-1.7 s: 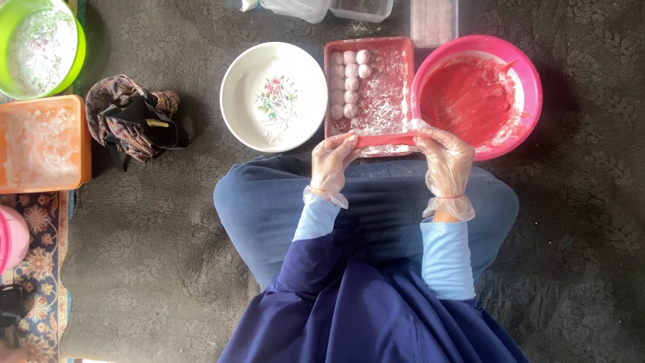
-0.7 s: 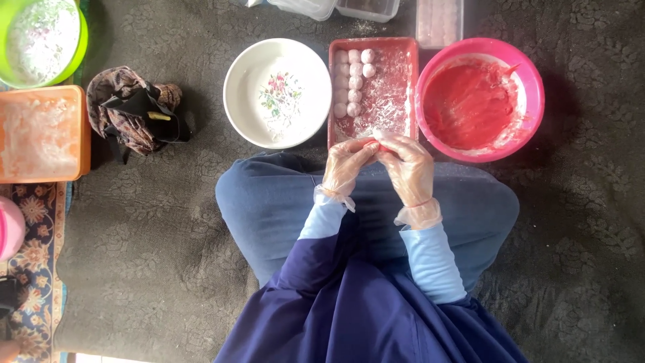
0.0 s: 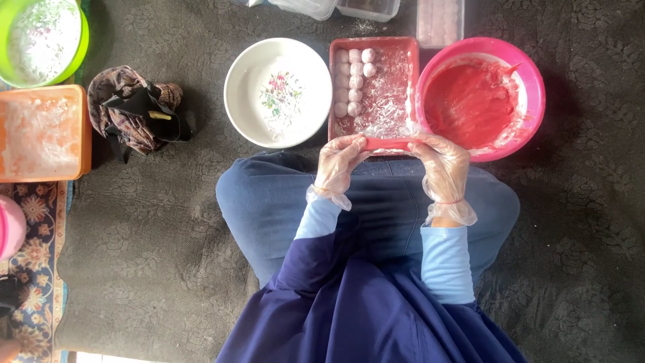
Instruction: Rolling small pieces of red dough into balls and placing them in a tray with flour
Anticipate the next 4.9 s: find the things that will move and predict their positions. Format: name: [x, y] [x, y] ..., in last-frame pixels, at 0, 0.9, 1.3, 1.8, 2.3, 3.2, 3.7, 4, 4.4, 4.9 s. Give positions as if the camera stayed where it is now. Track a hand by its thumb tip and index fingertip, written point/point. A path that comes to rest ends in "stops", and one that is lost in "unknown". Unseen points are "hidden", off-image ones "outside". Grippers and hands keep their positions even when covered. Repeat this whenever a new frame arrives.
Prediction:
piece of red dough: [387, 144] [367, 124] [377, 140] [376, 144] [381, 143] [381, 131] [399, 136] [409, 138] [415, 137] [411, 125]
left hand: [366, 138]/[363, 135] [374, 126]/[368, 113] [373, 132]/[374, 127] [373, 133]/[372, 134] [362, 135]/[361, 133] [377, 129]/[376, 117] [398, 134]/[397, 127] [397, 134]/[396, 129] [393, 133]/[393, 129] [411, 129]/[404, 115]
right hand: [412, 144]/[416, 135] [377, 151]/[381, 110] [359, 144]/[366, 130] [385, 145]/[389, 133] [399, 143]/[405, 133] [376, 136]/[394, 107] [399, 137]/[405, 125] [423, 135]/[429, 125] [434, 134]/[442, 122] [421, 134]/[424, 112]

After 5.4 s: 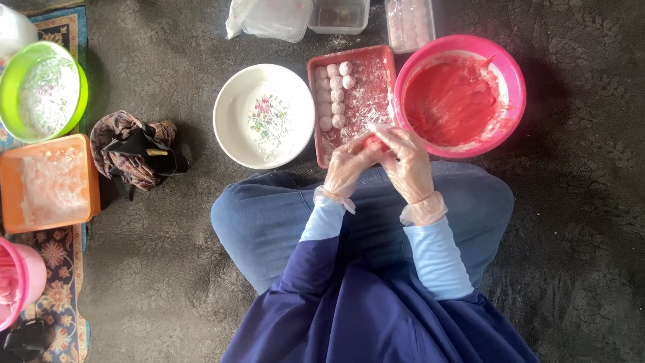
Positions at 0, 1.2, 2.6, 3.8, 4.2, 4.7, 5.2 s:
piece of red dough: [374, 143] [389, 142] [394, 148] [385, 146] [373, 157] [377, 146] [380, 150]
left hand: [380, 140]/[373, 129] [376, 138]/[379, 133] [381, 143]/[380, 140] [380, 143]/[382, 135] [342, 132]/[389, 128] [342, 136]/[391, 128] [338, 132]/[390, 120]
right hand: [367, 146]/[368, 128] [402, 139]/[406, 127] [407, 151]/[409, 139] [395, 132]/[408, 98] [358, 177]/[372, 136] [366, 155]/[384, 106] [352, 213]/[360, 162]

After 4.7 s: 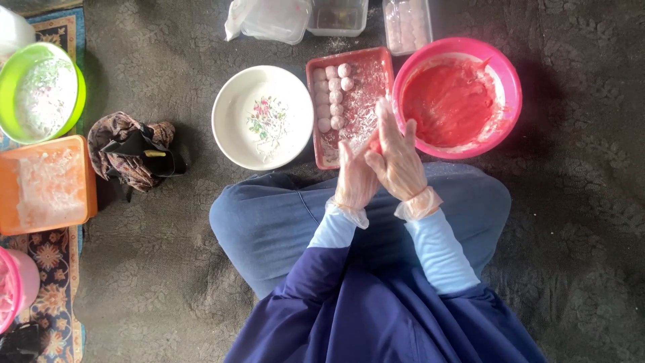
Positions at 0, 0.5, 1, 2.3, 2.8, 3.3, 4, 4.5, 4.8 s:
piece of red dough: [375, 145] [378, 148] [382, 152] [362, 164] [360, 144] [354, 160] [367, 147] [352, 157] [355, 148]
left hand: [340, 135]/[389, 127] [336, 131]/[388, 120] [331, 140]/[392, 123] [330, 136]/[376, 122] [329, 141]/[367, 124] [330, 134]/[367, 118] [322, 141]/[365, 123] [320, 138]/[349, 118] [332, 149]/[341, 129]
right hand: [365, 153]/[381, 105] [351, 211]/[359, 161] [373, 166]/[385, 116] [404, 165]/[379, 139] [343, 156]/[352, 108] [377, 151]/[366, 134] [355, 155]/[371, 114] [349, 179]/[357, 145] [353, 142]/[348, 142]

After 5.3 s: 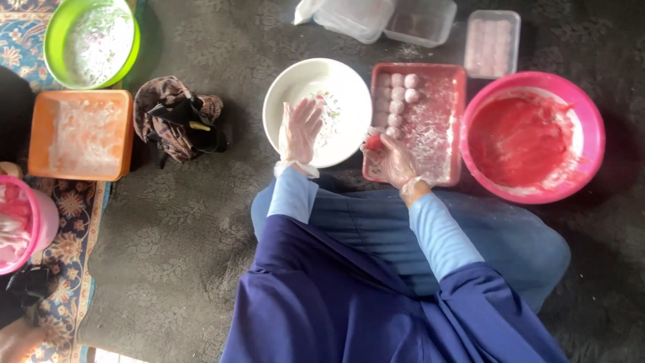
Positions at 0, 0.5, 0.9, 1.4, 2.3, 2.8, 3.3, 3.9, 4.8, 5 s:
piece of red dough: [373, 141] [354, 115] [337, 115] [331, 109] [331, 109] [332, 112] hidden hidden hidden hidden
left hand: [283, 105]/[304, 97] [277, 100]/[301, 93] [275, 96]/[298, 91] [274, 94]/[297, 88] stops
right hand: [383, 132]/[374, 136] [359, 103]/[355, 107] [337, 117]/[333, 117] [356, 107]/[353, 105] [327, 155]/[328, 155] [334, 116]/[333, 112] [332, 122]/[329, 123] [325, 146]/[332, 146] [330, 130]/[329, 126] [337, 134]/[333, 130]

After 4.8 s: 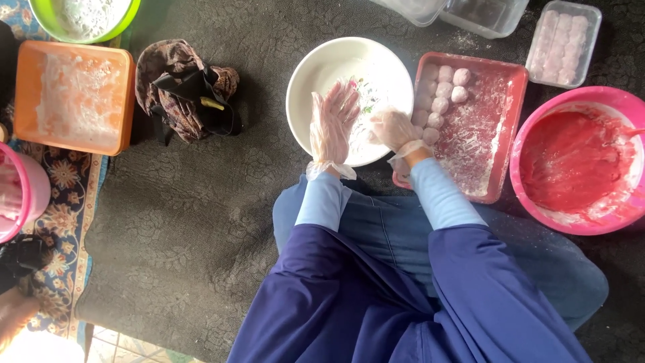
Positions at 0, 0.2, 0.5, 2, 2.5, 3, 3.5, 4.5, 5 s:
piece of red dough: hidden hidden hidden hidden hidden hidden hidden [394, 122] [471, 124]
right hand: [365, 129]/[362, 123] [370, 133]/[366, 127] [369, 119]/[370, 119] [375, 115]/[373, 107] [377, 155]/[368, 133] [364, 128]/[362, 110] [387, 126]/[391, 131] [391, 112]/[393, 98] [465, 121]/[476, 108]

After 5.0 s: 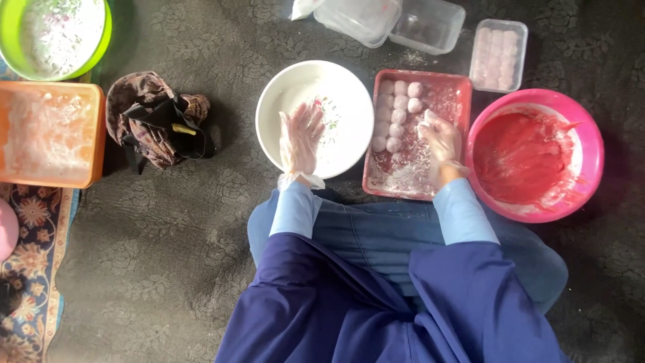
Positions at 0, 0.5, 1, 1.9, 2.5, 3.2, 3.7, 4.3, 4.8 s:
piece of red dough: [424, 129] [410, 122] [414, 118] [410, 118] [410, 118] [410, 118] hidden hidden hidden
white plastic flour bag: [305, 7] [305, 7] [305, 7] [305, 7] outside outside [392, 129] [362, 139] [360, 134]
left hand: [279, 114]/[304, 104] [281, 112]/[305, 103] [281, 112]/[305, 104] [294, 103]/[304, 102] outside outside [357, 129]/[354, 129] [363, 156]/[367, 151] [373, 166]/[364, 153]
right hand: [417, 126]/[426, 114] [413, 120]/[420, 107] [417, 117]/[421, 108] [420, 129]/[423, 135] [403, 143]/[412, 141] [394, 141]/[405, 147] [403, 123]/[411, 126] [375, 117]/[379, 121] [367, 115]/[370, 117]

